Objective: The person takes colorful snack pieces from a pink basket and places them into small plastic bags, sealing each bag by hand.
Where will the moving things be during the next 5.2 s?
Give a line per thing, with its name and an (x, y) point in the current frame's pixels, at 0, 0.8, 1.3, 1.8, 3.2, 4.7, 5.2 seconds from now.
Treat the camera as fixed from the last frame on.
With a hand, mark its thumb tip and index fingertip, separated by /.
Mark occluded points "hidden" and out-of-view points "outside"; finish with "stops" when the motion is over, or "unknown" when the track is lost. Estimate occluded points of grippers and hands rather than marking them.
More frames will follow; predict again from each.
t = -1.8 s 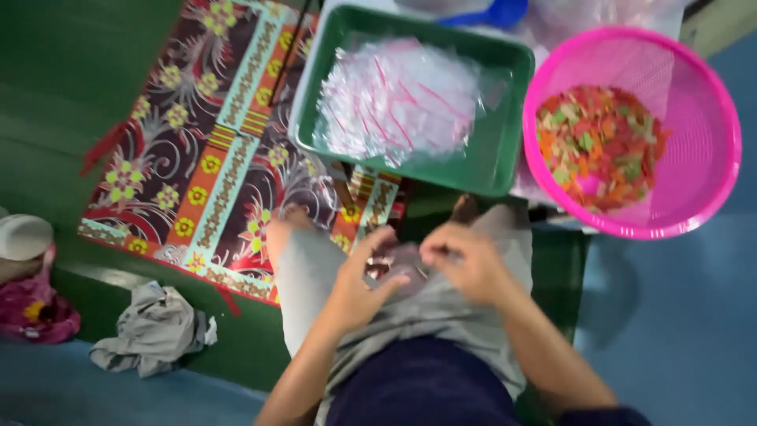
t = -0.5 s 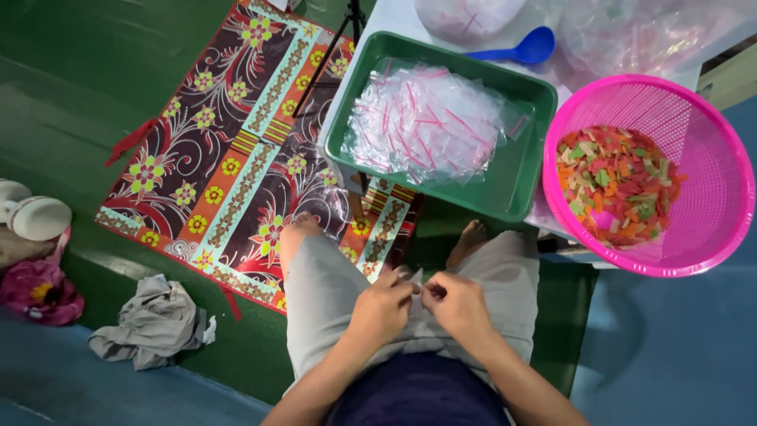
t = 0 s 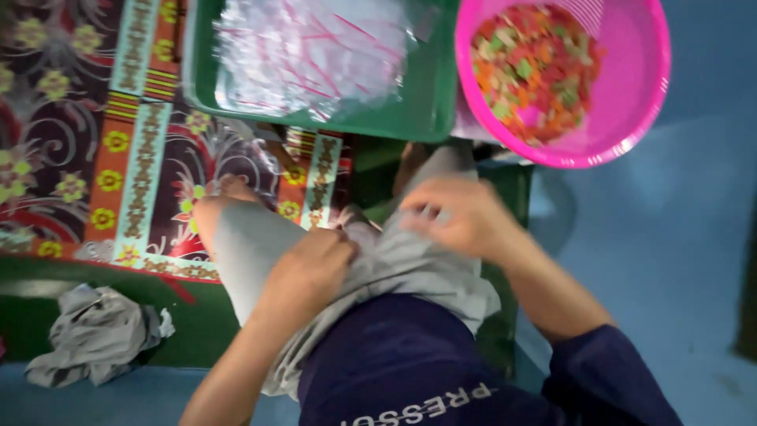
small clear zip bag: (361, 240) (357, 186) (381, 90) (395, 89) (398, 94) hidden hidden
green snack piece: hidden hidden (527, 67) (441, 69) hidden hidden hidden
left hand: (348, 250)/(346, 258) (340, 207)/(342, 195) (372, 131)/(374, 113) (384, 100)/(385, 76) (381, 110)/(382, 102) (346, 250)/(349, 226) (338, 253)/(336, 234)
right hand: (401, 218)/(405, 211) (515, 94)/(515, 84) (517, 75)/(513, 60) (455, 70)/(449, 49) (406, 122)/(409, 72) outside (448, 173)/(452, 162)

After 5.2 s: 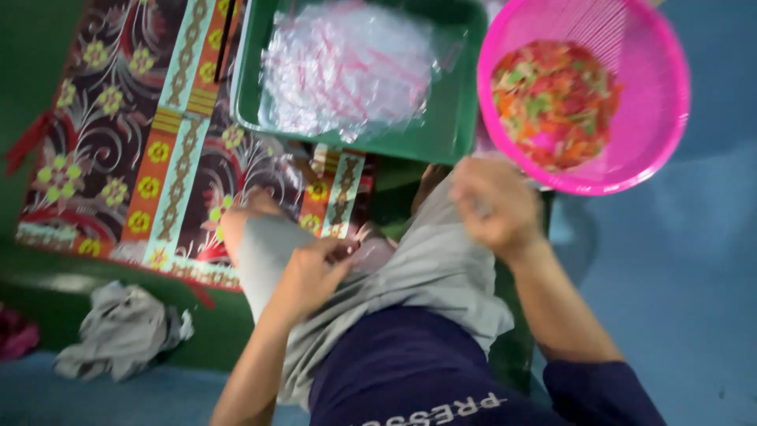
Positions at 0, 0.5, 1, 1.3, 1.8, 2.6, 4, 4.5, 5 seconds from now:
small clear zip bag: hidden hidden (318, 128) (366, 254) (352, 222) (365, 232) (370, 122) (379, 118) (381, 126)
green snack piece: hidden hidden hidden hidden hidden hidden hidden (527, 101) (396, 106)
left hand: (352, 263)/(351, 246) (356, 99)/(336, 72) (333, 125)/(339, 110) (331, 221)/(334, 209) (342, 252)/(344, 246) (359, 249)/(364, 244) (358, 127)/(358, 124) (368, 129)/(368, 120) (374, 135)/(370, 109)
right hand: (458, 190)/(461, 180) (402, 276)/(397, 265) (406, 253)/(416, 215) (381, 239)/(388, 209) (361, 254)/(366, 238) (373, 244)/(380, 243) (517, 129)/(519, 118) (520, 108)/(528, 94) (393, 116)/(396, 92)

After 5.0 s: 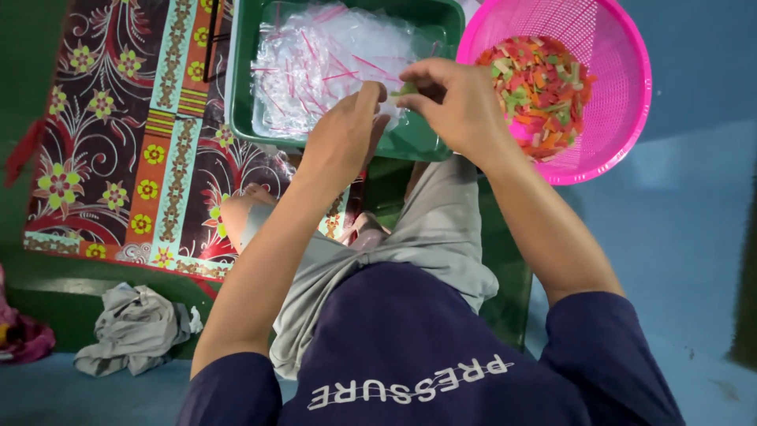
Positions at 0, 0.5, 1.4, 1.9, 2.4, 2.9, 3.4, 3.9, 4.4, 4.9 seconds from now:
small clear zip bag: (389, 111) (392, 108) (376, 227) (375, 233) hidden hidden hidden hidden hidden hidden
green snack piece: (405, 91) (400, 114) hidden hidden hidden hidden hidden hidden hidden hidden
small clear zip bag: hidden hidden hidden hidden hidden hidden (335, 104) (348, 129) (361, 224) (369, 205)
left hand: (383, 121)/(379, 95) (380, 125)/(375, 101) (372, 221)/(378, 199) (374, 231)/(366, 208) (368, 238)/(366, 220) (356, 202)/(354, 187) (339, 115)/(331, 106) (339, 142)/(343, 136) (348, 227)/(345, 217) (367, 225)/(366, 218)
right hand: (402, 102)/(404, 77) (404, 96)/(399, 75) (381, 219)/(380, 212) (385, 213)/(385, 213) outside (394, 210)/(397, 199) (391, 247)/(383, 237) (379, 207)/(401, 151) (377, 218)/(374, 212) (375, 223)/(382, 213)

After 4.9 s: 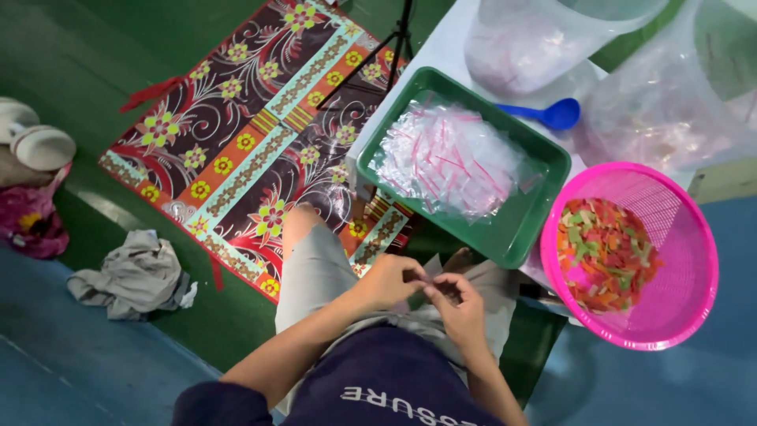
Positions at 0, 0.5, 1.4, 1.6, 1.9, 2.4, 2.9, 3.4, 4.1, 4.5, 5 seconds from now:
small clear zip bag: (431, 271) (422, 271) (438, 283) (439, 268) (442, 262) (455, 222) (488, 200) (500, 214) (506, 213) (479, 243) (426, 284)
red snack piece: hidden hidden hidden hidden hidden hidden (599, 240) (512, 203) hidden hidden hidden
left hand: (422, 287)/(424, 280) (427, 292)/(422, 290) (422, 284)/(420, 287) (431, 267)/(438, 259) (426, 260)/(432, 251) (437, 226)/(444, 219) (480, 205)/(486, 200) (491, 217)/(498, 197) (486, 216)/(494, 201) (470, 242)/(469, 238) (422, 284)/(431, 266)
right hand: (427, 289)/(435, 284) (432, 285)/(434, 283) (472, 287)/(477, 275) (574, 254)/(579, 240) (565, 279)/(567, 261) (594, 258)/(595, 246) (605, 249)/(605, 237) (519, 212)/(519, 201) (526, 214)/(529, 203) (559, 268)/(582, 255) (434, 284)/(433, 277)

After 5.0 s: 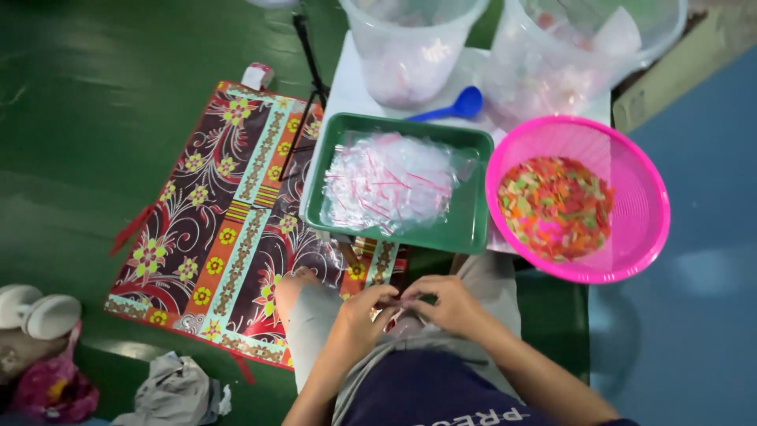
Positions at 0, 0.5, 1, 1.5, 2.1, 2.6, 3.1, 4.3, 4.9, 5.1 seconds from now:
small clear zip bag: hidden hidden hidden hidden (425, 195) (432, 193) (408, 300) (403, 302) (419, 304) (411, 291)
left hand: (395, 313)/(395, 293) (396, 311)/(399, 307) (400, 318)/(402, 299) (398, 319)/(401, 300) (394, 322)/(394, 304) (397, 306)/(397, 286) (408, 302)/(408, 287) (394, 302)/(393, 294) (401, 311)/(402, 312) (399, 293)/(404, 287)
right hand: (408, 307)/(405, 300) (412, 307)/(412, 303) outside (437, 223)/(438, 199) (421, 202)/(427, 187) (438, 196)/(431, 193) (416, 292)/(405, 262) (409, 307)/(413, 303) (444, 299)/(442, 291) (503, 241)/(504, 233)

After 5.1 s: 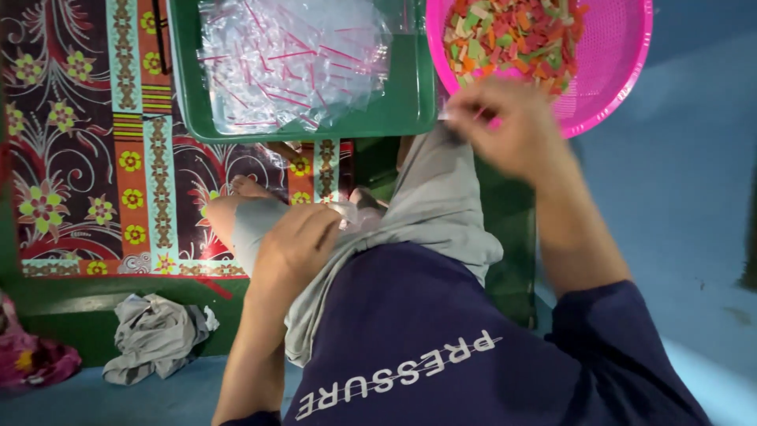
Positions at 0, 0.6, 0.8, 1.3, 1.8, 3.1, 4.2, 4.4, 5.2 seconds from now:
small clear zip bag: (348, 215) (339, 217) (338, 218) (328, 215) (337, 171) (341, 106) (349, 141) (347, 192) (359, 187)
red snack piece: hidden hidden hidden hidden hidden (342, 92) hidden hidden (361, 201)
left hand: (335, 221)/(338, 214) (328, 225)/(329, 217) (329, 226)/(329, 217) (316, 220)/(316, 209) (327, 183)/(325, 172) (336, 119)/(317, 86) (325, 151)/(332, 143) (332, 187)/(341, 177) (331, 222)/(318, 194)
right hand: (452, 123)/(452, 111) (498, 102)/(494, 96) (495, 106)/(488, 82) (507, 79)/(497, 66) (486, 101)/(485, 57) (353, 86)/(341, 76) (356, 144)/(359, 112) (350, 184)/(351, 165) (379, 169)/(377, 163)

